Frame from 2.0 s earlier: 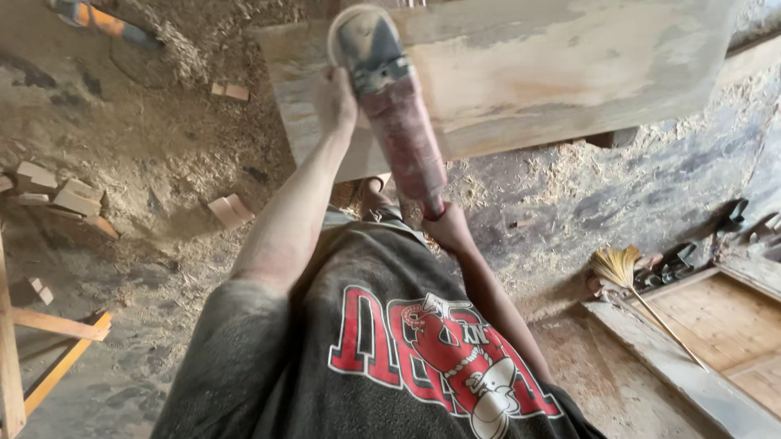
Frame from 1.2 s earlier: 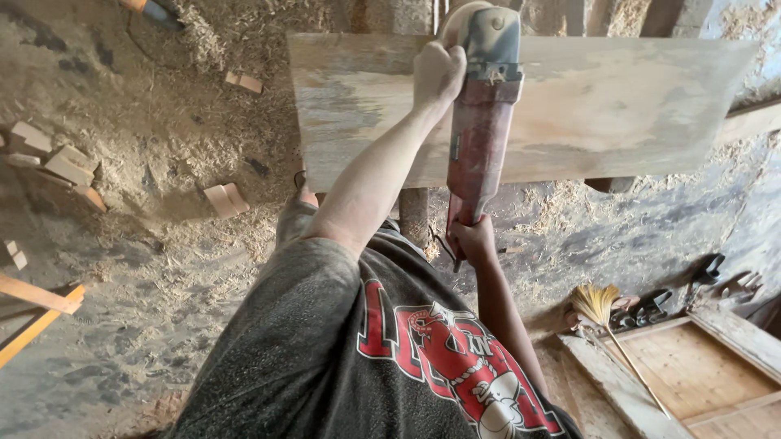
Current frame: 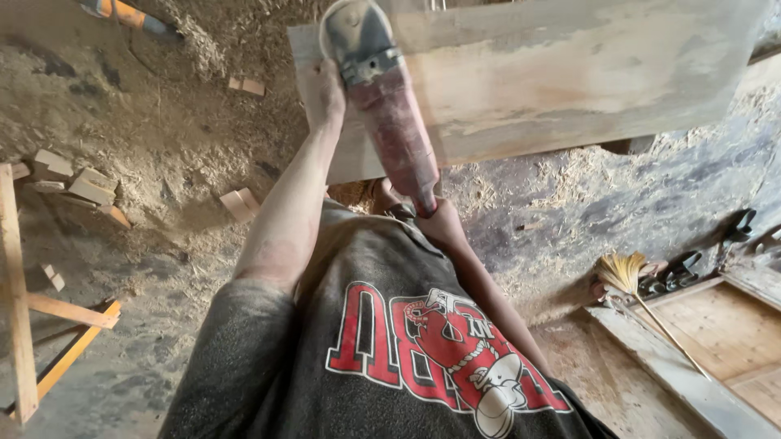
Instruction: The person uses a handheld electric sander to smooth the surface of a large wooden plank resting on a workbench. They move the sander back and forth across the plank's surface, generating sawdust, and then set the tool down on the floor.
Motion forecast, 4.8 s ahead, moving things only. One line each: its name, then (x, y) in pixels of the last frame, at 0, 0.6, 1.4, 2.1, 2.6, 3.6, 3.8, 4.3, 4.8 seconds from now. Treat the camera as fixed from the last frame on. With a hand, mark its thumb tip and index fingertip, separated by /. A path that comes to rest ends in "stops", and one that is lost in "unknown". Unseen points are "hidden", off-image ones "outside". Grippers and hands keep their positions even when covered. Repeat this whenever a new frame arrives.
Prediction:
red electric disc sander: (390, 112) (518, 128) (380, 110) (443, 111) (569, 138) (411, 108) (393, 124) (503, 128) (579, 133)
left hand: (328, 73)/(339, 81) (497, 47)/(498, 56) (320, 60)/(332, 71) (401, 49)/(407, 58) (562, 53)/(551, 59) (354, 59)/(362, 62) (337, 84)/(347, 89) (470, 70)/(473, 81) (563, 57)/(551, 68)
right hand: (415, 218)/(420, 215) (487, 232)/(488, 234) (406, 210)/(412, 204) (446, 216)/(448, 216) (518, 226)/(522, 226) (449, 204)/(450, 201) (440, 218)/(442, 212) (497, 228)/(501, 230) (529, 229)/(531, 231)

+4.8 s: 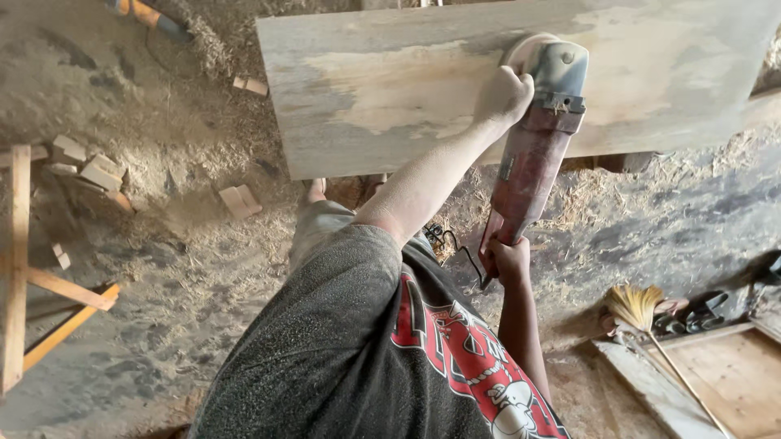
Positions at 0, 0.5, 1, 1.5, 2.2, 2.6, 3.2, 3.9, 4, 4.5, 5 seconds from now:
red electric disc sander: (537, 149) (394, 138) (366, 165) (487, 165) (381, 147) (379, 147) (368, 147) (476, 156) (497, 157) (441, 151) (361, 147)
left hand: (520, 72)/(511, 82) (342, 89)/(352, 102) (314, 140)/(326, 140) (457, 104)/(462, 112) (327, 108)/(339, 117) (325, 110)/(337, 119) (317, 115)/(322, 127) (439, 95)/(441, 110) (464, 94)/(464, 106) (400, 95)/(402, 106) (303, 118)/(315, 126)
right hand: (488, 243)/(489, 246) (413, 233)/(419, 234) (407, 253)/(418, 245) (462, 258)/(464, 261) (408, 236)/(417, 238) (407, 237)/(417, 237) (409, 238)/(417, 236) (465, 252)/(467, 257) (473, 254)/(474, 257) (437, 244)/(440, 248) (401, 237)/(408, 233)

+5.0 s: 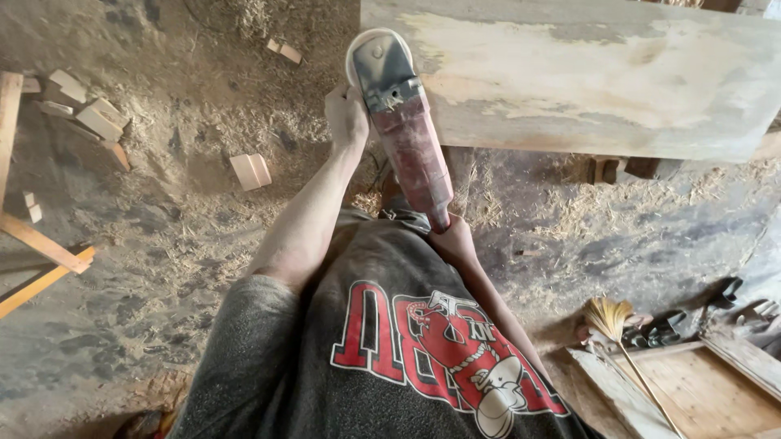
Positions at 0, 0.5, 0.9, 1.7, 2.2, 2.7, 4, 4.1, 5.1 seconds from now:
red electric disc sander: (406, 134) (488, 167) (413, 131) (476, 148) (414, 142) (442, 163) (410, 141) (411, 149) (435, 76)
left hand: (353, 93)/(365, 105) (456, 106)/(461, 112) (369, 87)/(380, 99) (428, 101)/(435, 109) (368, 109)/(379, 117) (399, 135)/(409, 138) (360, 97)/(372, 106) (364, 111)/(375, 123) (383, 18)/(391, 30)
right hand: (430, 231)/(436, 228) (462, 255)/(464, 260) (440, 230)/(445, 226) (462, 248)/(466, 249) (444, 239)/(451, 235) (458, 254)/(462, 252) (431, 238)/(438, 234) (433, 241)/(441, 238) (442, 185)/(448, 187)

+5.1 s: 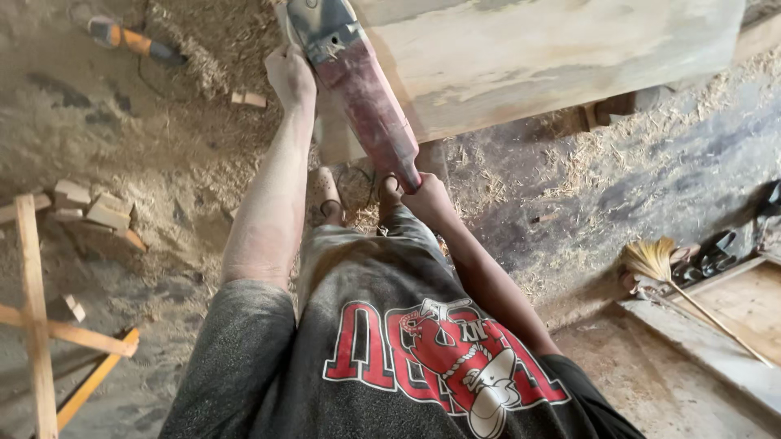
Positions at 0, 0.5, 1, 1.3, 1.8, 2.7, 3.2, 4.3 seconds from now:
red electric disc sander: (361, 88) (522, 104) (373, 78) (321, 89) (389, 98) (334, 108) (373, 163) (385, 182)
left hand: (295, 47)/(306, 56) (499, 29)/(492, 36) (314, 32)/(323, 47) (255, 51)/(262, 65) (323, 47)/(330, 56) (273, 67)/(288, 74) (317, 140)/(326, 146) (329, 162)/(342, 163)
right hand: (400, 192)/(409, 191) (484, 215)/(485, 215) (407, 194)/(408, 191) (370, 190)/(377, 191) (425, 204)/(426, 198) (376, 210)/(385, 213) (411, 250)/(423, 250) (432, 262)/(438, 258)

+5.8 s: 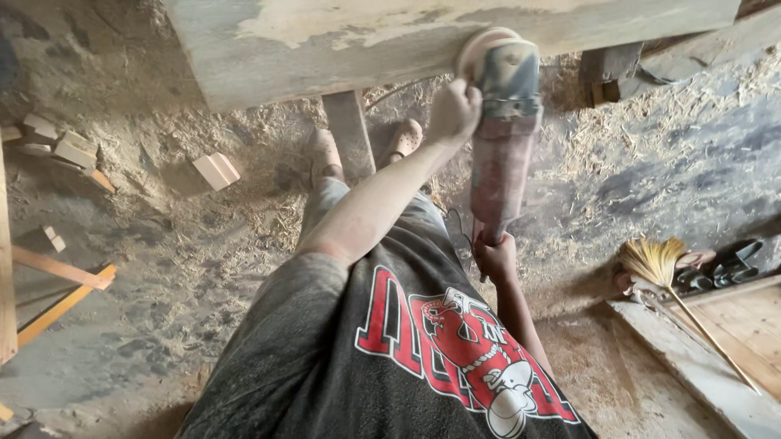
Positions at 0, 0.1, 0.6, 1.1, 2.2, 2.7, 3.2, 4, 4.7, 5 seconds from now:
red electric disc sander: (503, 144) (471, 134) (370, 135) (573, 111) (418, 115) (478, 134) (525, 117) (276, 134) (456, 119) (501, 103)
left hand: (466, 88)/(467, 94) (429, 92)/(432, 101) (305, 121)/(311, 122) (537, 48)/(540, 59) (367, 64)/(376, 69) (435, 88)/(444, 91) (484, 58)/(484, 59) (206, 124)/(208, 111) (400, 81)/(412, 77) (453, 46)/(459, 47)
right hand: (476, 240)/(477, 245) (464, 233)/(465, 238) (428, 222)/(430, 205) (535, 221)/(537, 223) (441, 215)/(444, 214) (483, 233)/(485, 233) (504, 230)/(505, 232) (367, 215)/(372, 204) (478, 221)/(482, 220) (493, 212)/(496, 217)

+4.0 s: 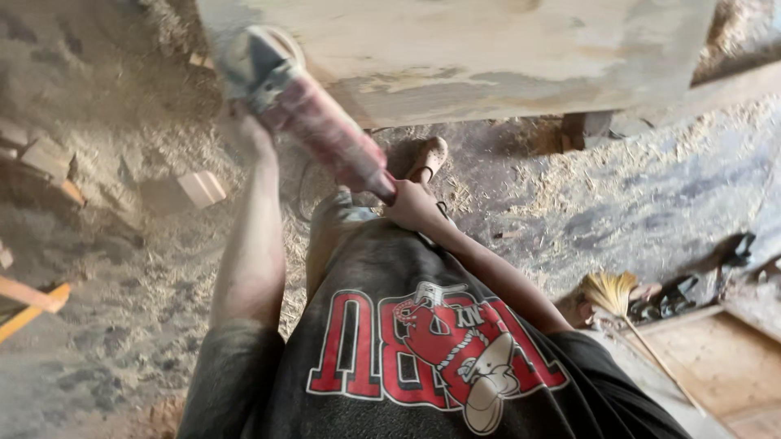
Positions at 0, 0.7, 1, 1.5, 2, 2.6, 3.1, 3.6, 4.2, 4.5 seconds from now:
red electric disc sander: (314, 118) (485, 129) (528, 119) (422, 90) (428, 127) (559, 124) (487, 104) (443, 102) (445, 126) (532, 119)
left hand: (245, 99)/(248, 87) (441, 86)/(452, 85) (494, 62)/(497, 64) (364, 42)/(372, 45) (370, 99)/(377, 103) (530, 62)/(531, 64) (444, 41)/(451, 39) (388, 49)/(398, 50) (395, 86)/(406, 87) (500, 54)/(500, 58)
right hand: (391, 210)/(395, 201) (492, 230)/(495, 230) (507, 223)/(510, 227) (451, 197)/(455, 198) (471, 224)/(472, 216) (522, 238)/(522, 239) (476, 219)/(481, 227) (447, 217)/(452, 217) (466, 232)/(470, 232) (498, 234)/(500, 239)

